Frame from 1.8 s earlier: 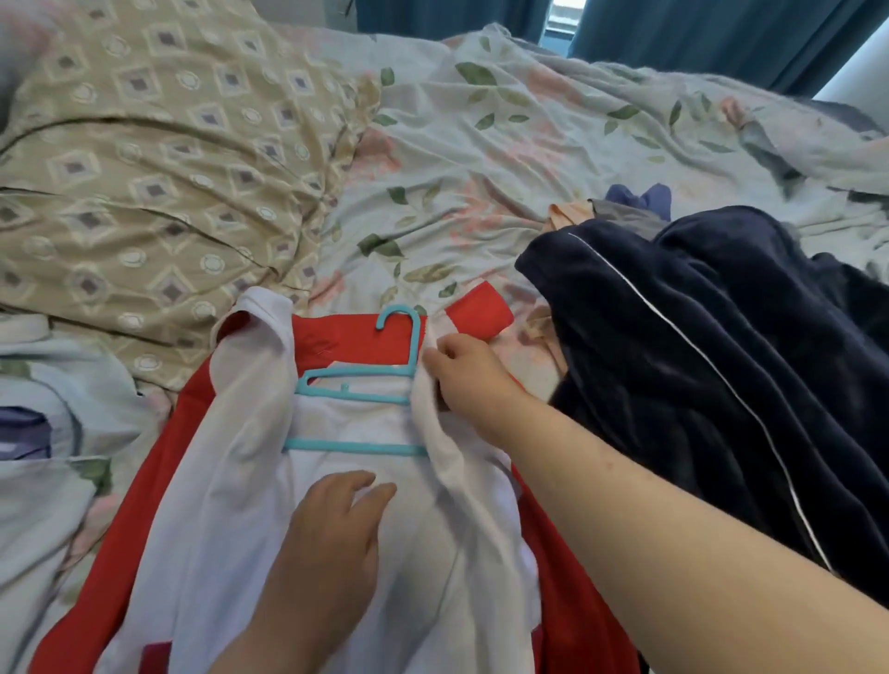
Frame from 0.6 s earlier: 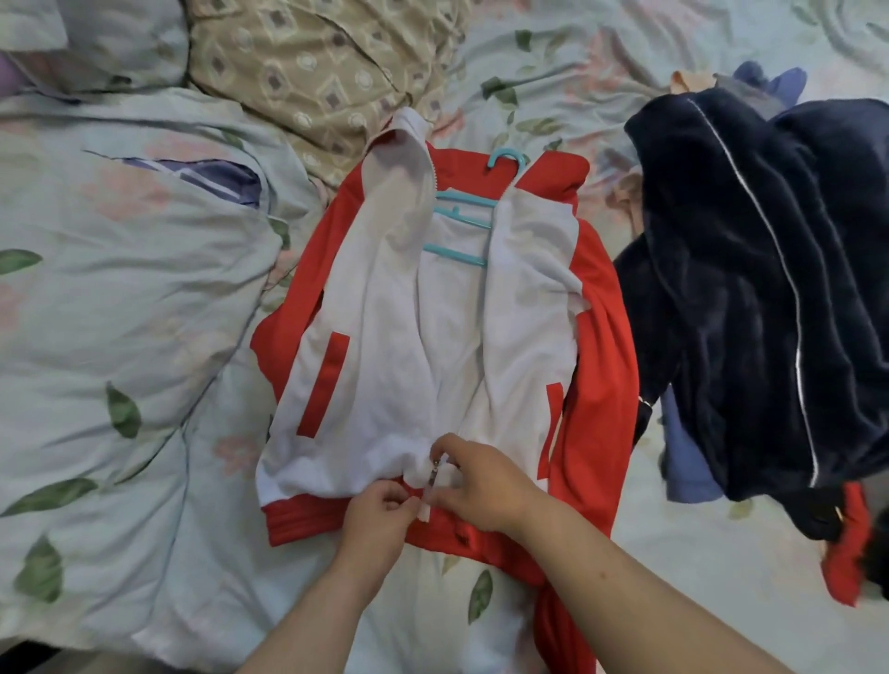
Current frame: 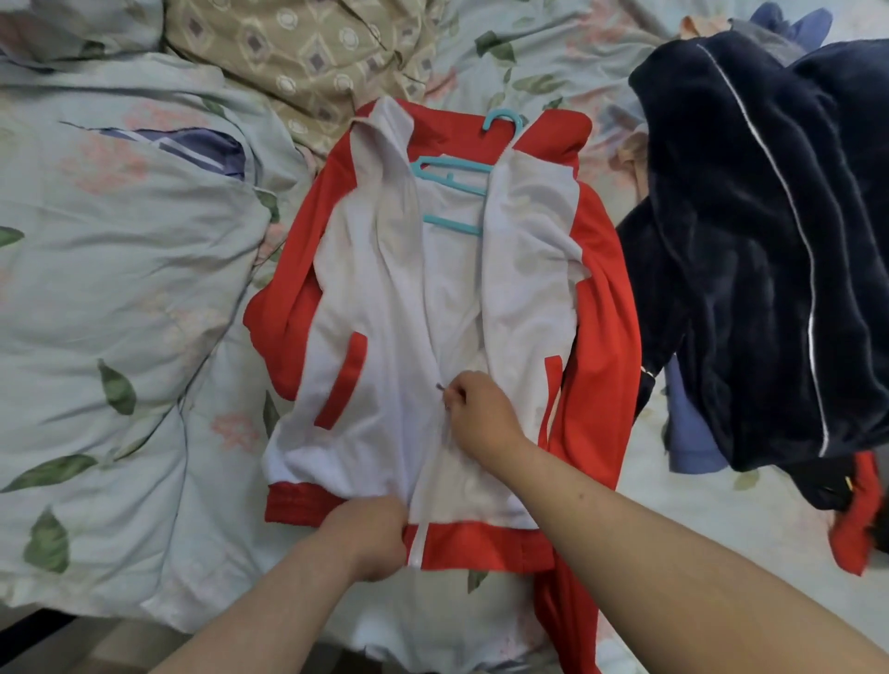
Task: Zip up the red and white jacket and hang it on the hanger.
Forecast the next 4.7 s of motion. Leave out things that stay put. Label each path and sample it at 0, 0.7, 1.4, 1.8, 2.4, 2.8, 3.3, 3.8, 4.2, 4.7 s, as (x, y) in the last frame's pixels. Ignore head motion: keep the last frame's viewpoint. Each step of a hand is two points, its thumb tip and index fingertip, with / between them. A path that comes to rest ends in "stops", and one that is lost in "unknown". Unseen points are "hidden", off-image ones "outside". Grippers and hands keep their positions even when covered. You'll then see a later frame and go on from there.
red and white jacket: (444, 341) (450, 368) (452, 368) (461, 358) (461, 349) (455, 349) (453, 359) (459, 448) hidden hidden
light blue plastic hanger: (486, 170) (486, 170) (486, 170) (486, 170) (486, 170) (496, 164) (512, 184) (578, 211) hidden hidden
left hand: (398, 535)/(396, 538) (458, 369)/(432, 370) (442, 416)/(426, 413) (434, 432)/(423, 418) (441, 428)/(427, 415) (445, 423)/(427, 415) (439, 426)/(427, 417) (300, 255)/(318, 241) outside unknown
right hand: (450, 391)/(450, 407) (465, 368)/(458, 368) (482, 295)/(476, 296) (504, 195)/(496, 193) (515, 164)/(500, 163) (491, 169)/(496, 175) (512, 175)/(523, 186) (590, 181)/(583, 199) unknown

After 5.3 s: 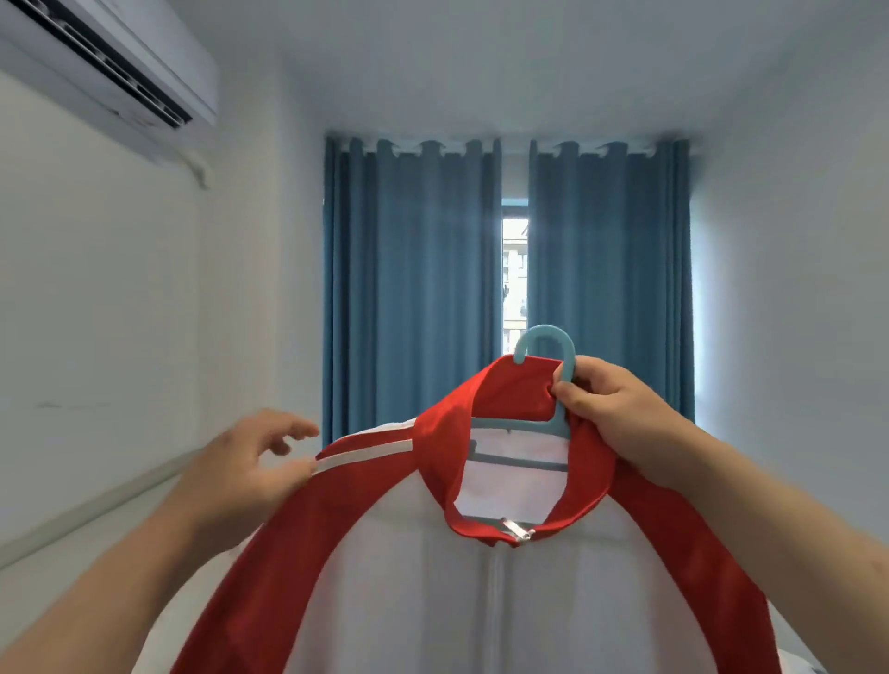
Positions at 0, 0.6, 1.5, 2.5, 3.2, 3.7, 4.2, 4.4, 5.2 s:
red and white jacket: (486, 598) (405, 526) (376, 520) (333, 558) (256, 601) outside hidden hidden hidden
light blue plastic hanger: (556, 421) (443, 381) (363, 390) (358, 422) (291, 432) (256, 522) outside hidden hidden
left hand: (316, 468)/(326, 441) (322, 382)/(315, 397) (318, 385)/(303, 403) (260, 431)/(237, 455) (166, 458)/(94, 493) (45, 611)/outside unknown
right hand: (550, 384)/(541, 393) (505, 379)/(504, 400) (496, 424)/(502, 445) (406, 423)/(406, 433) (337, 445)/(338, 444) (314, 524)/(341, 526) outside outside unknown

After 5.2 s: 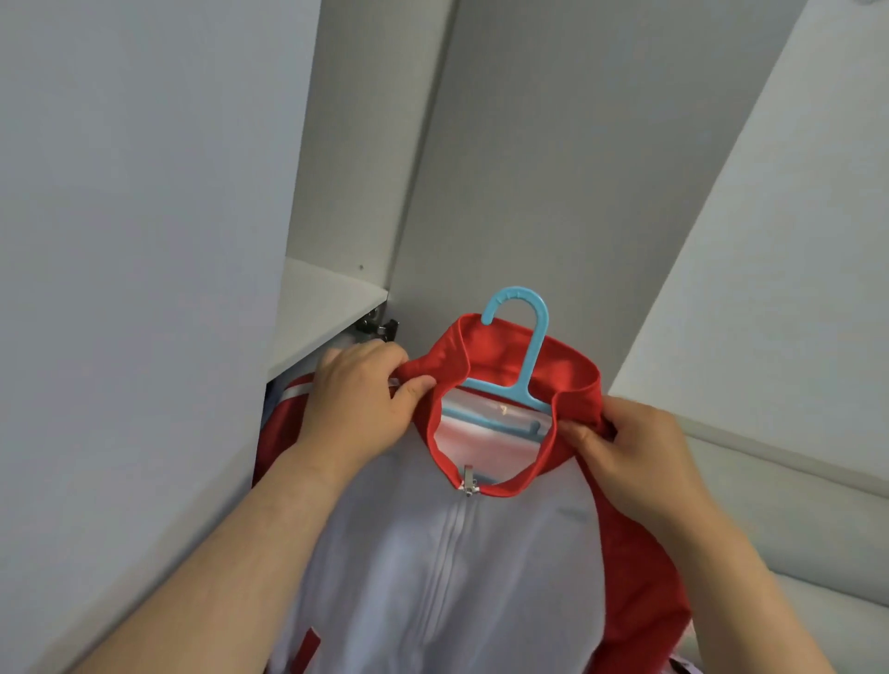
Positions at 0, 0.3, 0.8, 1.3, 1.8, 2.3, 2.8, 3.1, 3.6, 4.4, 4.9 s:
red and white jacket: (451, 591) (437, 583) (391, 583) (368, 585) (364, 628) outside (369, 652) (371, 619) (307, 525) (251, 483) (244, 479)
light blue plastic hanger: (520, 391) (488, 403) (434, 430) (400, 489) (382, 535) (369, 552) (370, 527) (379, 516) (323, 429) (252, 382) (235, 358)
left hand: (426, 378)/(396, 386) (403, 397)/(374, 405) (370, 433)/(331, 445) (350, 495)/(315, 509) (346, 544)/(318, 547) (344, 574)/(315, 584) (328, 545)/(328, 548) (294, 518)/(303, 527) (267, 400)/(237, 370) (176, 356)/(161, 350) (182, 349)/(164, 350)
right hand: (561, 424)/(583, 449) (518, 430)/(537, 444) (459, 453)/(477, 471) (422, 509)/(416, 512) (408, 555)/(422, 555) (418, 596)/(421, 590) (440, 559)/(453, 579) (424, 527)/(438, 551) (364, 455)/(376, 477) (299, 404)/(313, 424) (284, 388)/(292, 400)

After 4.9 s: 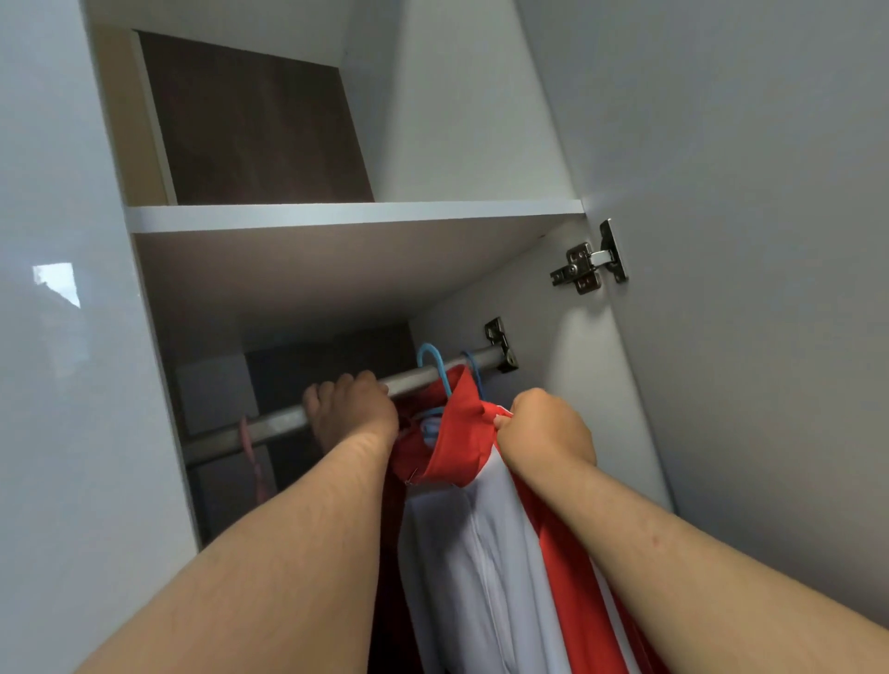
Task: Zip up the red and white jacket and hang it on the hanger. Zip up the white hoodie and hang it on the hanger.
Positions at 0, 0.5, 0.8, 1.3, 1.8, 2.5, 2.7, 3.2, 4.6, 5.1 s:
red and white jacket: (493, 570) (516, 597) (521, 628) outside outside outside outside hidden hidden hidden
light blue plastic hanger: (446, 389) (459, 408) (458, 407) (455, 391) (455, 391) (455, 391) (455, 391) hidden hidden hidden
left hand: (375, 377)/(371, 388) (373, 378)/(368, 388) (385, 406)/(361, 365) (536, 590)/(501, 503) outside unknown
right hand: (502, 410)/(518, 424) (532, 448)/(535, 456) (548, 485)/(540, 461) (644, 644)/(620, 551) outside unknown

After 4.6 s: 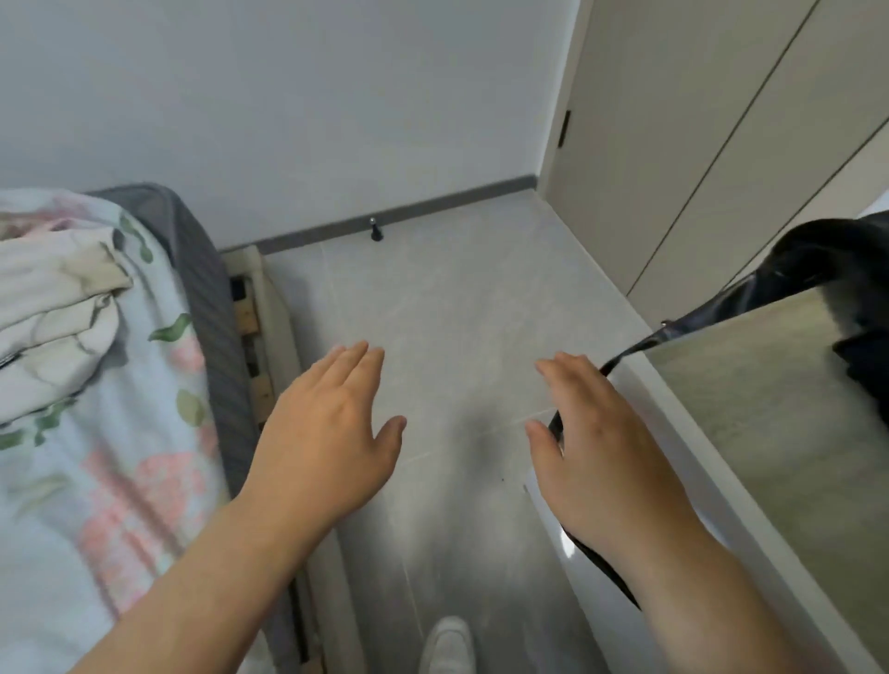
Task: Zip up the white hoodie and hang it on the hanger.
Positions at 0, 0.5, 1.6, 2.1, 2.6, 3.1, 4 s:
white hoodie with red stripes: (49, 313) (49, 313) (49, 313) (49, 313) (49, 313) (49, 313) outside
left hand: (397, 428)/(370, 355) (17, 321)/outside unknown
right hand: (533, 414)/(536, 354) (273, 197)/(278, 147) unknown

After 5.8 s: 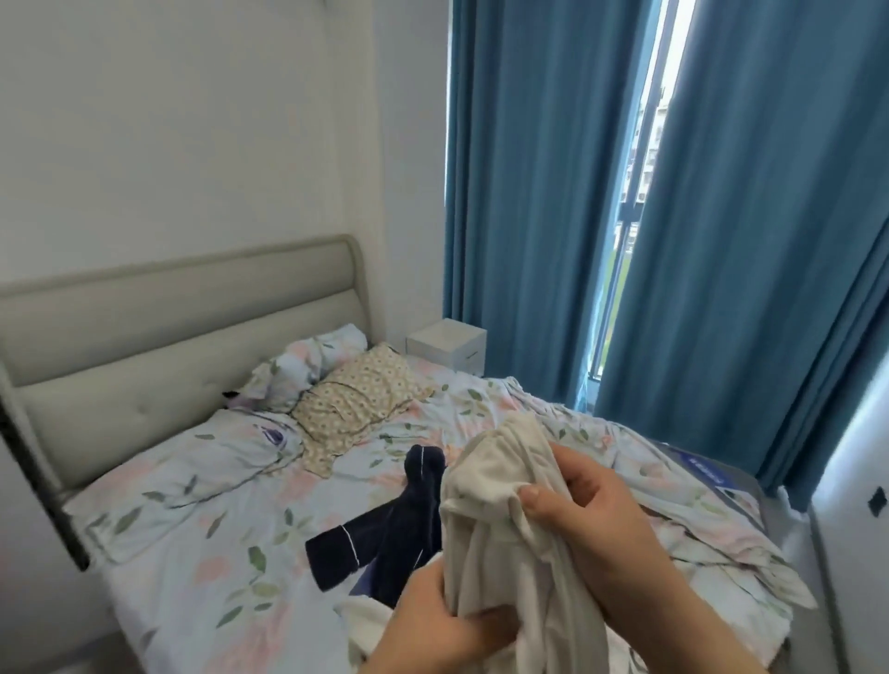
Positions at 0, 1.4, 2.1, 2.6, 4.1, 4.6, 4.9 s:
white hoodie with red stripes: (511, 556) outside outside outside outside outside outside
right hand: (518, 500)/(497, 463) outside outside outside outside outside outside

